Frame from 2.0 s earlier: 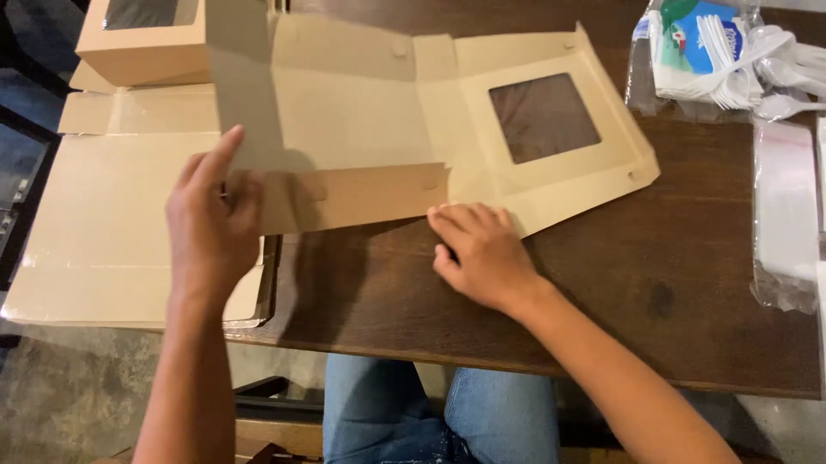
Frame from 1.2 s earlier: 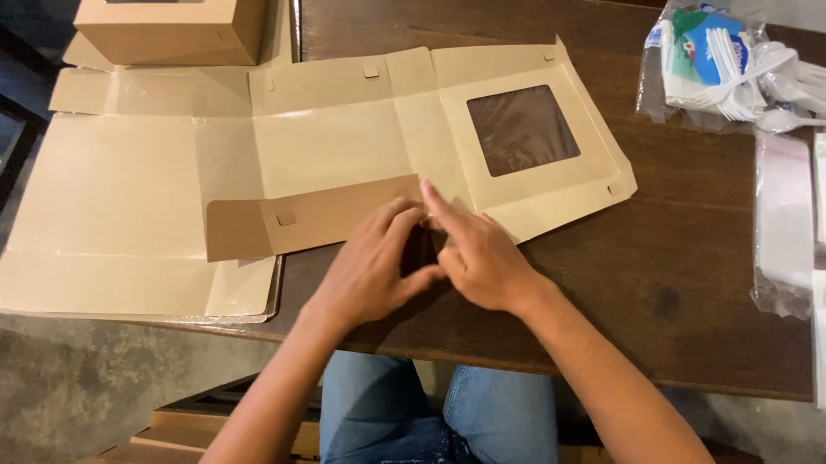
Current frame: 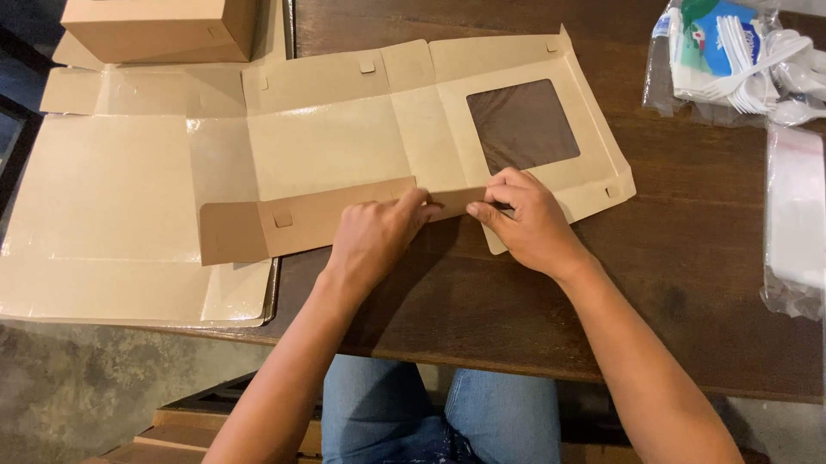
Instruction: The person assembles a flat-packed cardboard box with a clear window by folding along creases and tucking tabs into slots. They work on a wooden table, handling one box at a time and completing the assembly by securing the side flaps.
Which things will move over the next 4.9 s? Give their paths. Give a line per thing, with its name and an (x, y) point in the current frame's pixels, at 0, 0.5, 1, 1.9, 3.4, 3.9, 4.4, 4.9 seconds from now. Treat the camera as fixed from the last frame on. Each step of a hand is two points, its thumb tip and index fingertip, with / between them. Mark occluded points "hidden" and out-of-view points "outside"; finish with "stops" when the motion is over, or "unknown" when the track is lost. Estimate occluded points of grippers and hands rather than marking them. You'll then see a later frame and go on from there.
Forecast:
left hand: (434, 213)/(423, 206) (429, 214)/(428, 185) (416, 204)/(424, 196) (421, 201)/(424, 197) stops
right hand: (468, 206)/(486, 220) (458, 211)/(477, 164) (475, 220)/(465, 219) (463, 226)/(451, 223) (481, 234)/(460, 221) (453, 227)/(460, 217) (424, 240)/(425, 231) (467, 228)/(468, 220)

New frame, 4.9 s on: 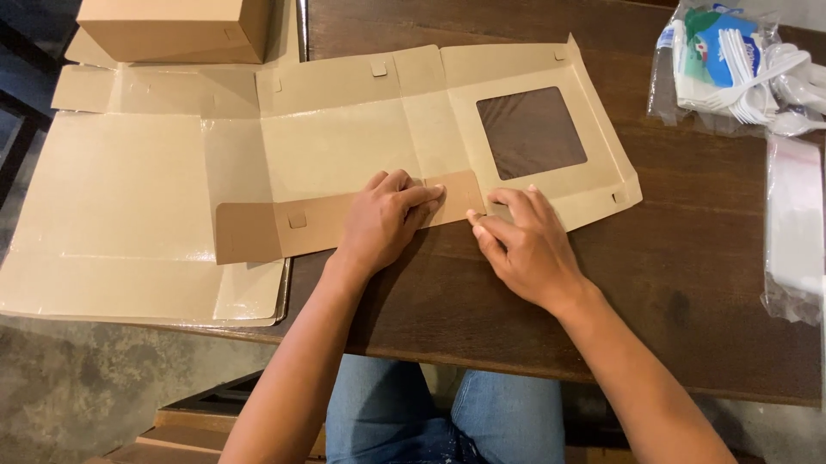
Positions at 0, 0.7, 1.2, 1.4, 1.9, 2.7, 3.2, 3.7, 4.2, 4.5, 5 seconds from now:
left hand: (434, 203)/(437, 197) (477, 239)/(489, 219) (518, 255)/(504, 211) (522, 248)/(505, 211) (520, 227)/(500, 220) (501, 180)/(499, 170) (495, 189)/(499, 179) stops
right hand: (477, 230)/(478, 222) (508, 221)/(497, 192) (608, 173)/(598, 154) (643, 169)/(625, 153) (650, 191)/(620, 175) (596, 180)/(612, 161) (594, 185)/(602, 177) (587, 215)/(566, 206) (511, 227)/(492, 225) (505, 228)/(487, 224) (581, 213)/(560, 211)

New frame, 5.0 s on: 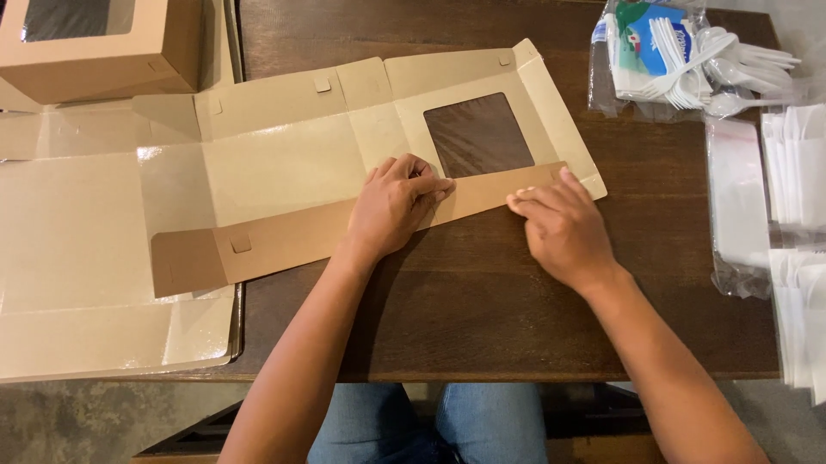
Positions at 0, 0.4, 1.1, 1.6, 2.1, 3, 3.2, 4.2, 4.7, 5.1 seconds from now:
left hand: (443, 194)/(447, 187) (444, 194)/(448, 187) (443, 193)/(447, 187) (441, 194)/(447, 188) (442, 193)/(448, 186) (443, 194)/(447, 188) (444, 194)/(448, 188) (443, 194)/(447, 188) (440, 197)/(445, 185) (338, 235)/(300, 194)
right hand: (533, 211)/(513, 211) (571, 204)/(551, 195) (534, 210)/(524, 202) (464, 237)/(444, 232) (502, 222)/(481, 221) (573, 204)/(562, 194) (517, 219)/(501, 211) (555, 221)/(540, 205) (573, 204)/(569, 185) (570, 200)/(570, 184)

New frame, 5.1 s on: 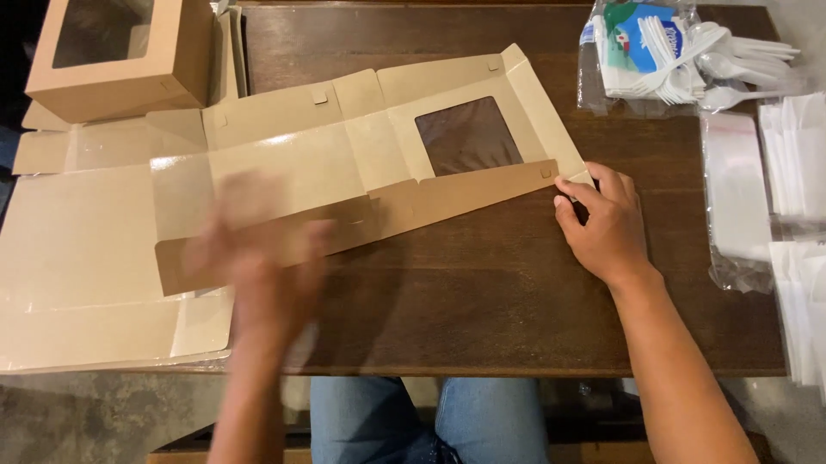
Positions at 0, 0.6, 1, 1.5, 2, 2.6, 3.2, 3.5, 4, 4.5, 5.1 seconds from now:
unfolded cardboard box with clear window: (355, 161) (345, 171) (269, 196) (257, 198) (261, 196) (254, 197) stops
left hand: (326, 234)/(288, 195) (162, 292)/(144, 291) (32, 333)/(13, 318) (116, 283)/(19, 284) (448, 215)/(458, 194) (461, 247)/(452, 216) (469, 224)/(448, 224) (463, 210)/(444, 216) (461, 216)/(465, 205) stops
right hand: (560, 198)/(558, 182) (557, 204)/(555, 183) (488, 235)/(483, 216) (470, 239)/(467, 212) (471, 236)/(471, 209) (489, 246)/(482, 212) (484, 219)/(485, 223) (477, 209)/(485, 216) (476, 211)/(488, 200) (498, 238)/(474, 231) (511, 234)/(490, 228)

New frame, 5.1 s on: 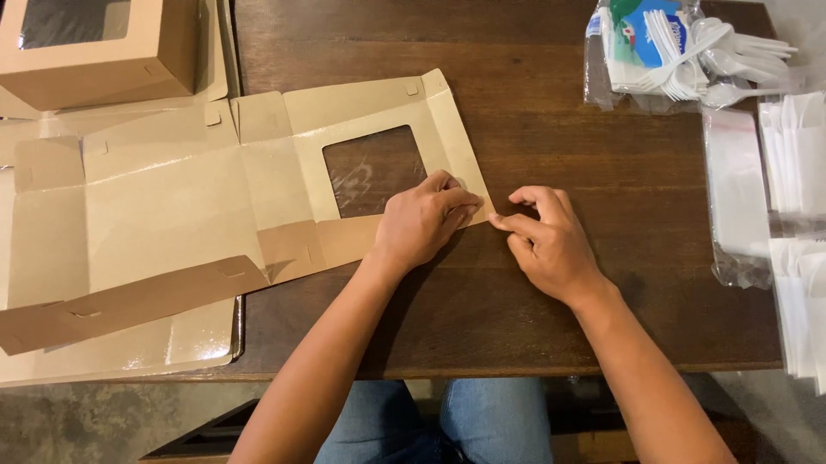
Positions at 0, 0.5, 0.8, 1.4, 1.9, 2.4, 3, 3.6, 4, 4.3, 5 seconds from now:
unfolded cardboard box with clear window: (250, 195) (250, 195) (250, 194) (250, 194) (250, 195) (251, 196) (251, 195) (275, 202) (273, 197) (277, 202) (335, 222)
left hand: (470, 213)/(473, 206) (469, 213)/(472, 206) (469, 213)/(474, 206) (471, 212)/(473, 205) (467, 213)/(471, 209) (470, 213)/(473, 207) (470, 211)/(474, 203) (494, 195)/(500, 151) (293, 118)/(280, 88) (273, 111)/(270, 108) (279, 124)/(276, 133)
right hand: (519, 231)/(499, 226) (507, 230)/(485, 227) (503, 238)/(474, 233) (519, 227)/(501, 225) (500, 237)/(480, 233) (519, 230)/(496, 226) (513, 226)/(498, 208) (512, 220)/(518, 181) (516, 215)/(519, 182) (521, 212)/(525, 180) (570, 233)/(584, 195)

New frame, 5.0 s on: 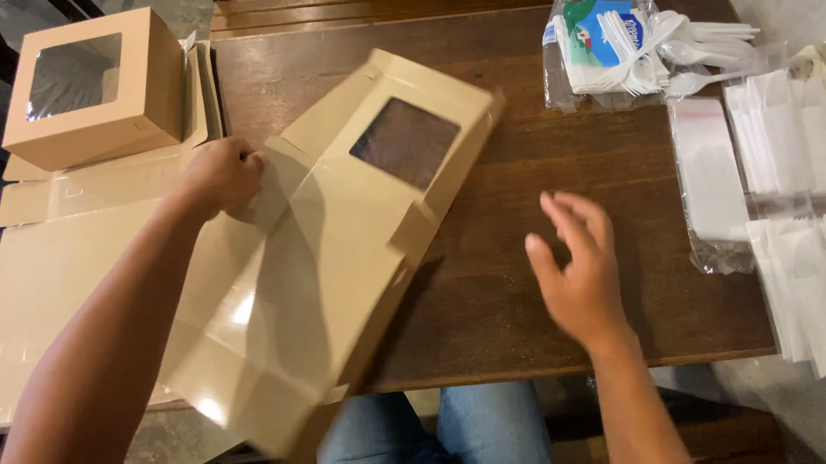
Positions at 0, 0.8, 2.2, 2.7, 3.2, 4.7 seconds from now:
unfolded cardboard box with clear window: (323, 245) (421, 242) (447, 233) (478, 224) (454, 234) (432, 238)
left hand: (261, 160)/(260, 168) (300, 270)/(299, 277) (294, 349)/(297, 346) (298, 325)/(277, 338) (296, 321)/(284, 304) (289, 325)/(274, 310)
right hand: (534, 235)/(543, 196) (558, 429)/(566, 413) unknown

